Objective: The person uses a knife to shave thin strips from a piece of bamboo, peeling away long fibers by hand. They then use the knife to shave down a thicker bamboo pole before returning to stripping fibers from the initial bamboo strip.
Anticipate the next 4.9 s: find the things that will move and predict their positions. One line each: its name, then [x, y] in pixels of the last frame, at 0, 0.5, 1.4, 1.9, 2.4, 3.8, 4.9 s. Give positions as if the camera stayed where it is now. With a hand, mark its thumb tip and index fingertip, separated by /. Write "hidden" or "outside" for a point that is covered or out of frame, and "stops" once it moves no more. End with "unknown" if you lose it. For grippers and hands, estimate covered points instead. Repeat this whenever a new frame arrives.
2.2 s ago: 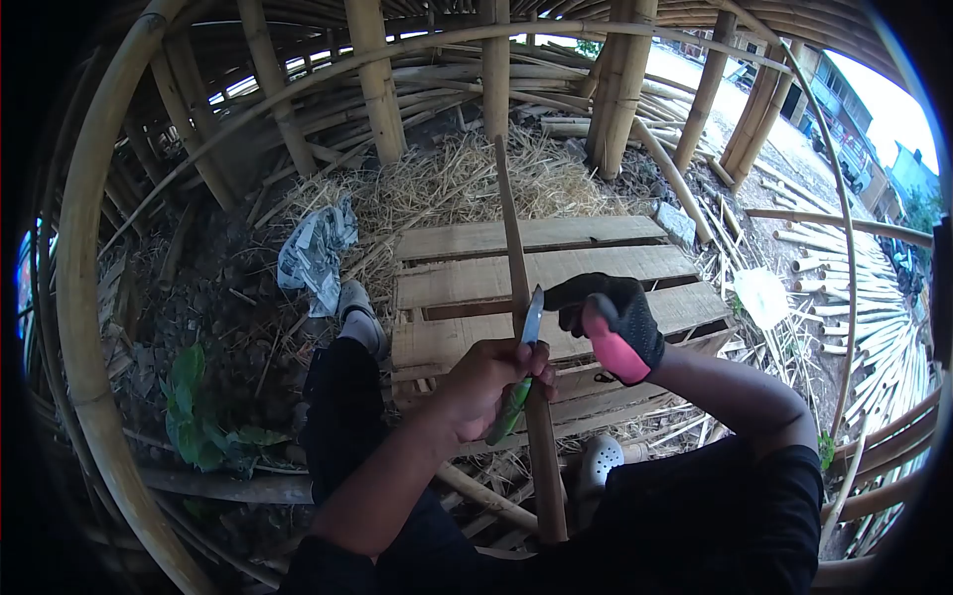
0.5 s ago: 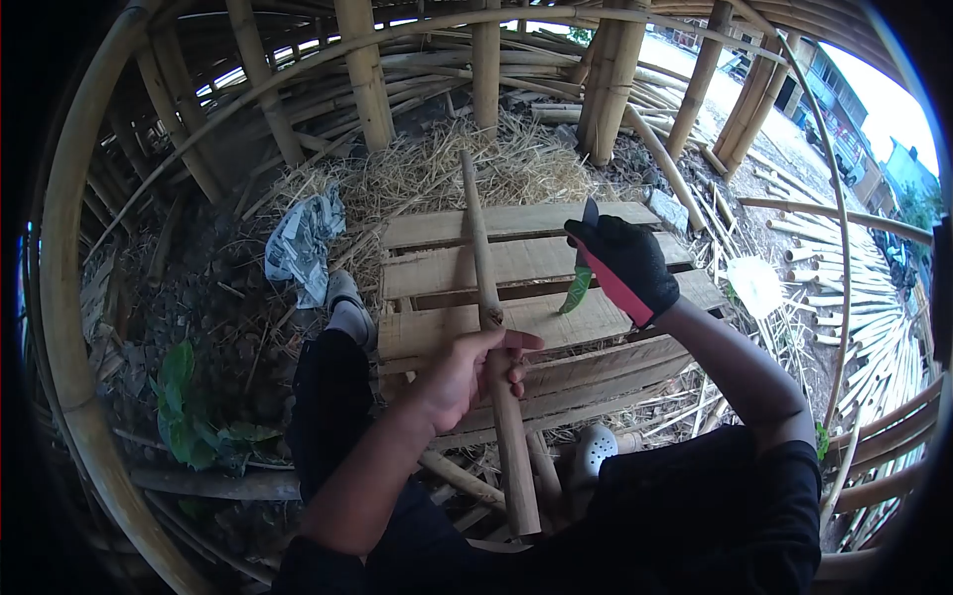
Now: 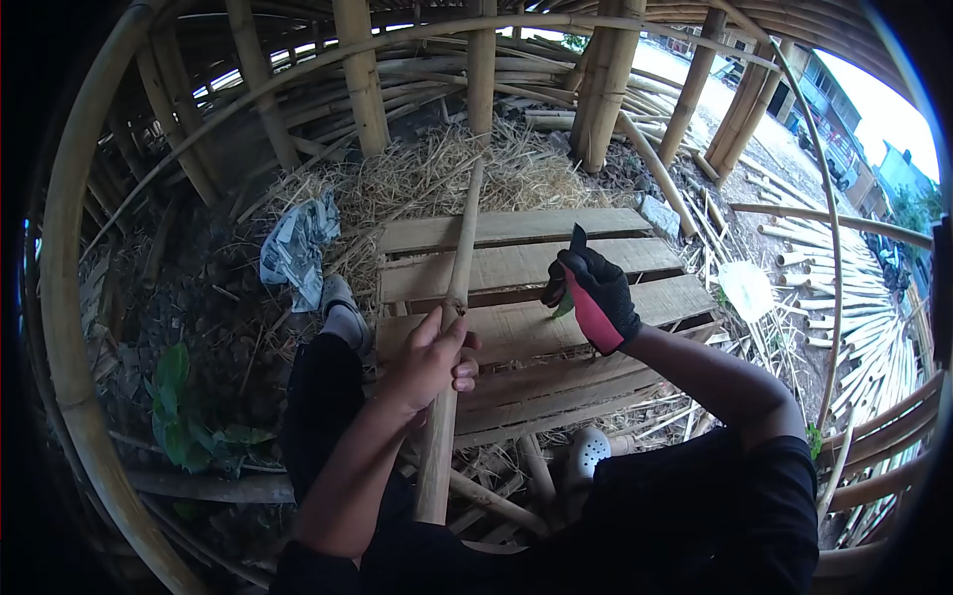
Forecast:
long flat bamboo strip: [456, 308] [440, 318] [428, 335] [442, 329] [472, 341] [479, 351] [472, 349]
green-handled knife: [572, 274] [532, 267] [529, 252] [529, 286] [494, 334] [501, 331] [527, 283]
left hand: [460, 318]/[459, 304] [436, 330]/[446, 339] [440, 342]/[446, 343] [429, 342]/[454, 346] [444, 342]/[475, 352] [456, 361]/[471, 384] [451, 363]/[465, 388]
right hand: [563, 260]/[552, 261] [526, 282]/[519, 273] [521, 243]/[516, 269] [541, 306]/[525, 291] [524, 351]/[507, 335] [526, 336]/[513, 327] [547, 286]/[548, 283]

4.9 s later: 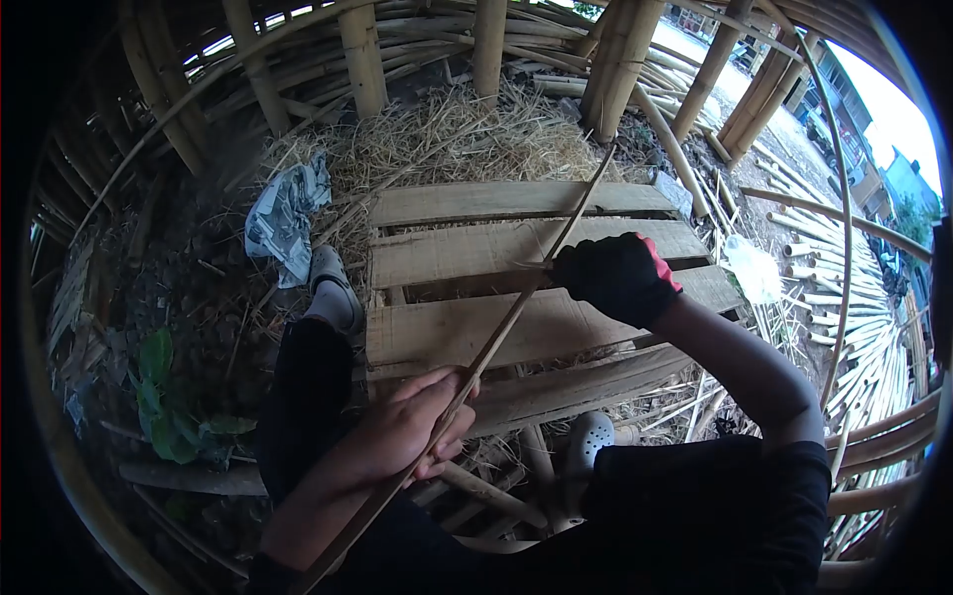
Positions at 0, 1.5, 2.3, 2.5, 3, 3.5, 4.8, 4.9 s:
long flat bamboo strip: [485, 354] [479, 351] [484, 342] [488, 346] stops
green-handled knife: [545, 266] [537, 264] [536, 258] [564, 235] [592, 216] [582, 228] [667, 234] [666, 239]
left hand: [460, 371]/[477, 400] [455, 358]/[478, 384] [460, 352]/[483, 380] [455, 359]/[481, 390] [465, 360]/[487, 392] [471, 359]/[494, 387] [459, 354]/[481, 382] [462, 354]/[483, 382]
right hand: [569, 272]/[569, 268] [556, 274]/[560, 267] [564, 266]/[562, 260] [589, 241]/[582, 233] [606, 223]/[605, 219] [598, 230]/[597, 225] [674, 209]/[649, 224] [673, 219]/[647, 232]

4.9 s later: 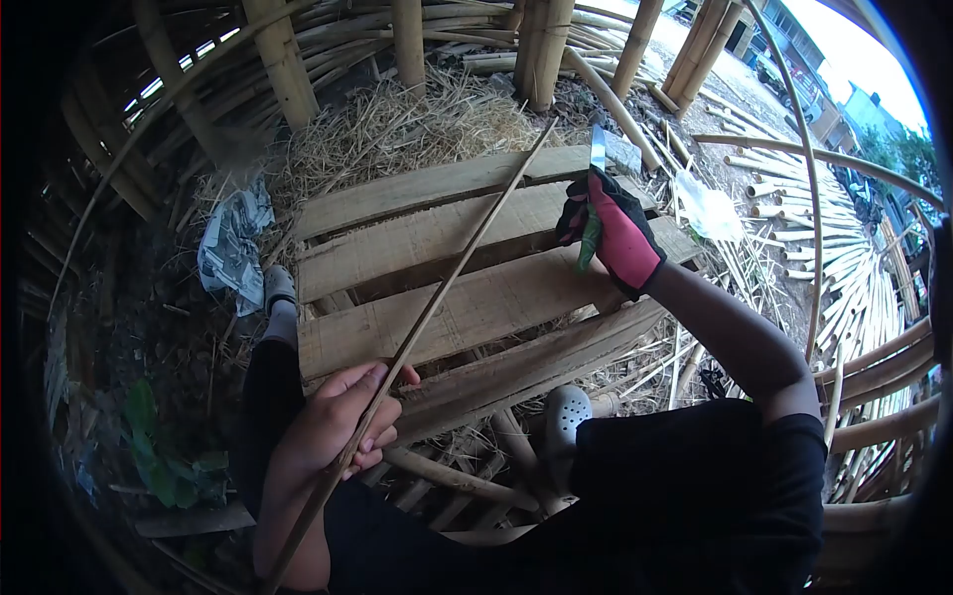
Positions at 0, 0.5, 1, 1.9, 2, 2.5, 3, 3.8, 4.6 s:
long flat bamboo strip: [412, 339] [417, 335] [441, 331] [454, 336] [458, 334] [456, 339] [446, 343] [449, 333] [447, 332]
green-handled knife: [594, 196] [595, 204] [611, 187] [615, 197] [615, 196] [596, 193] [561, 198] hidden hidden
left hand: [379, 356]/[410, 381] [390, 354]/[419, 377] [408, 348]/[441, 370] [428, 347]/[461, 364] [430, 347]/[464, 364] [429, 355]/[464, 372] [420, 360]/[454, 378] stops
right hand: [597, 173]/[572, 193] [591, 192]/[566, 173] [609, 151]/[581, 160] [607, 187]/[588, 182] [603, 179]/[585, 182] [583, 196]/[566, 184] [560, 201]/[548, 211] [575, 189]/[623, 201] [574, 269]/[611, 232]

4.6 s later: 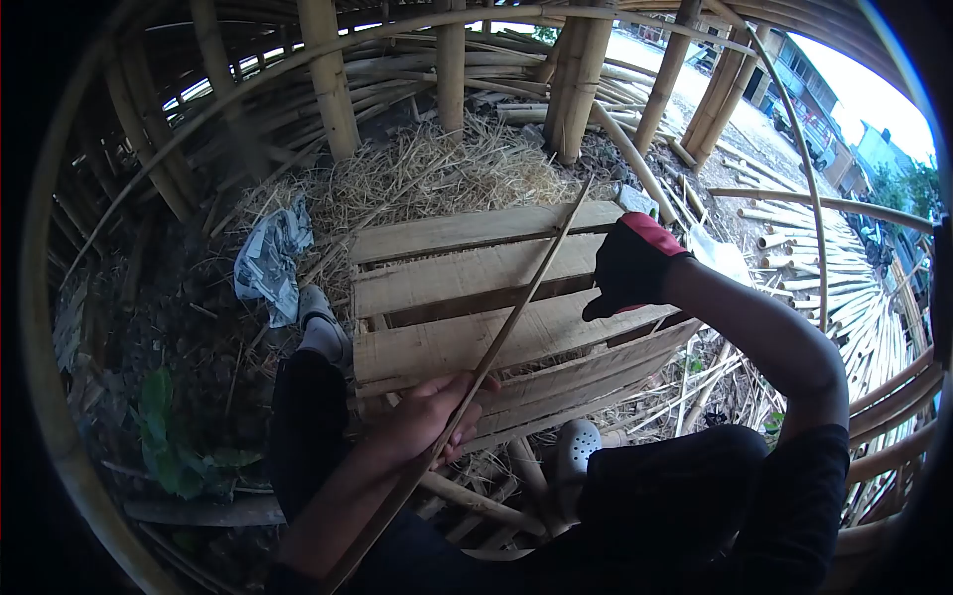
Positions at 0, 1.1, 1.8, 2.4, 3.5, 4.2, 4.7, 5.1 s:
long flat bamboo strip: [493, 351] [479, 362] [480, 367] [482, 368] [482, 372] [467, 368] [477, 366] [474, 361]
green-handled knife: hidden [501, 342] [499, 350] [500, 351] [497, 356] [504, 314] [512, 318] [500, 329]
right hand: [596, 308]/[628, 279] [534, 345]/[504, 340] [508, 360]/[522, 347] [511, 365]/[527, 353] [520, 344]/[527, 339] [512, 328]/[527, 316] [512, 326]/[520, 316] [507, 339]/[524, 326]

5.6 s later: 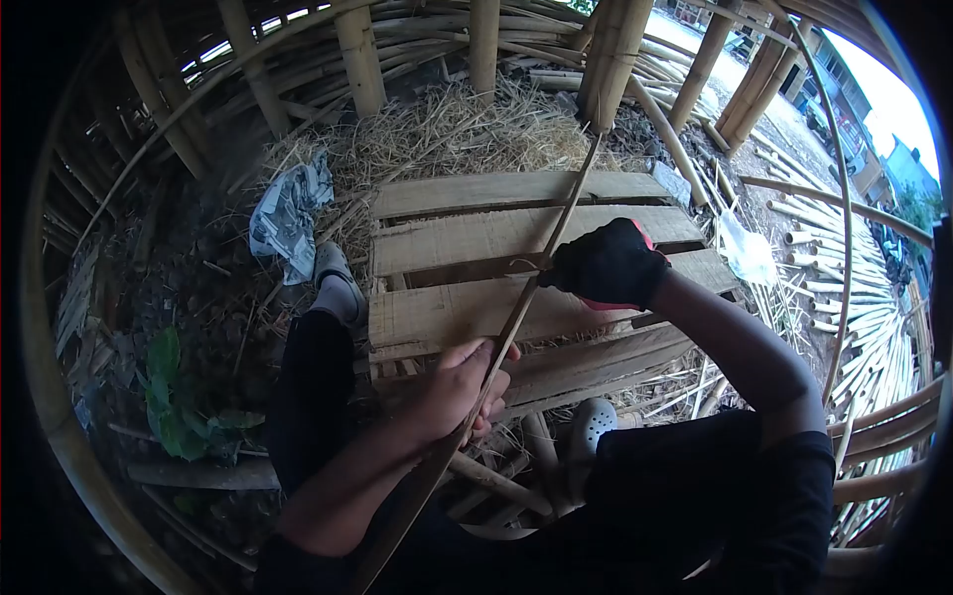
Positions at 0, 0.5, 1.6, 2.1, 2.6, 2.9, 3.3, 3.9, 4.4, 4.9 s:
long flat bamboo strip: [511, 327] [492, 313] [428, 375] [439, 359] [457, 344] [458, 350] [433, 369] [381, 360] [411, 364] [439, 378]
green-handled knife: [546, 269] [522, 255] hidden hidden hidden hidden hidden [524, 232] [602, 224] [604, 259]
left hand: [494, 334]/[516, 355] [484, 315]/[507, 332] [413, 408]/[445, 412] [385, 416]/[398, 394] [310, 366]/[315, 358] [304, 339]/[305, 341] [456, 432]/[426, 426] [391, 393]/[410, 368] [414, 398]/[434, 377] [440, 420]/[453, 396]
right hand: [550, 280]/[569, 269] [538, 261]/[555, 257] [475, 323]/[480, 320] [477, 308]/[488, 308] [476, 312]/[481, 310] [481, 307]/[489, 308] [460, 313]/[489, 305] [524, 248]/[505, 227] [593, 205]/[579, 185] [609, 177]/[599, 175]

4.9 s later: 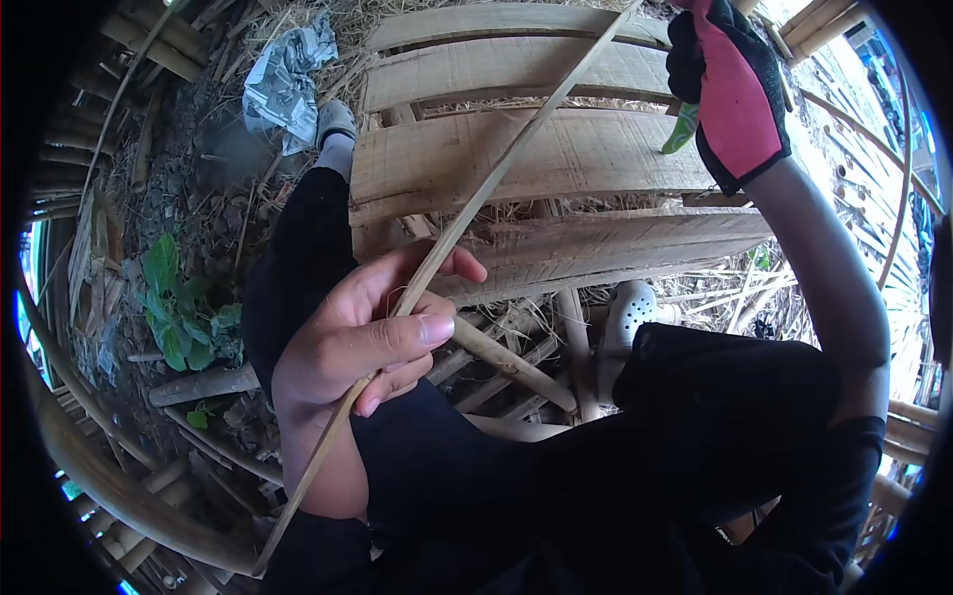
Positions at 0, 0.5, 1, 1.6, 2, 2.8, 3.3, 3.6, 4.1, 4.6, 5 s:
long flat bamboo strip: [444, 245] [456, 241] [480, 229] [513, 213] [552, 184] [544, 196] [555, 184] [556, 141] [581, 139] [571, 125] [575, 119]
green-handled knife: [689, 104] [681, 101] [703, 88] [726, 98] [745, 114] [759, 77] [739, 100] [747, 90] [752, 97] [734, 96] [708, 94]
left hand: [441, 316]/[466, 272] [452, 319]/[478, 278] [473, 322]/[497, 283] [487, 310]/[513, 280] [502, 298]/[535, 276] [511, 317]/[534, 284] [504, 305]/[529, 277] [543, 221]/[542, 205] [570, 235]/[566, 196] [536, 210]/[525, 150] [536, 191]/[528, 145]
right hand: outside outside/[711, 15] outside/[691, 18] outside outside outside/[809, 29] outside/[758, 26] outside/[744, 11] [766, 0]/[716, 23] outside/[711, 2] outside

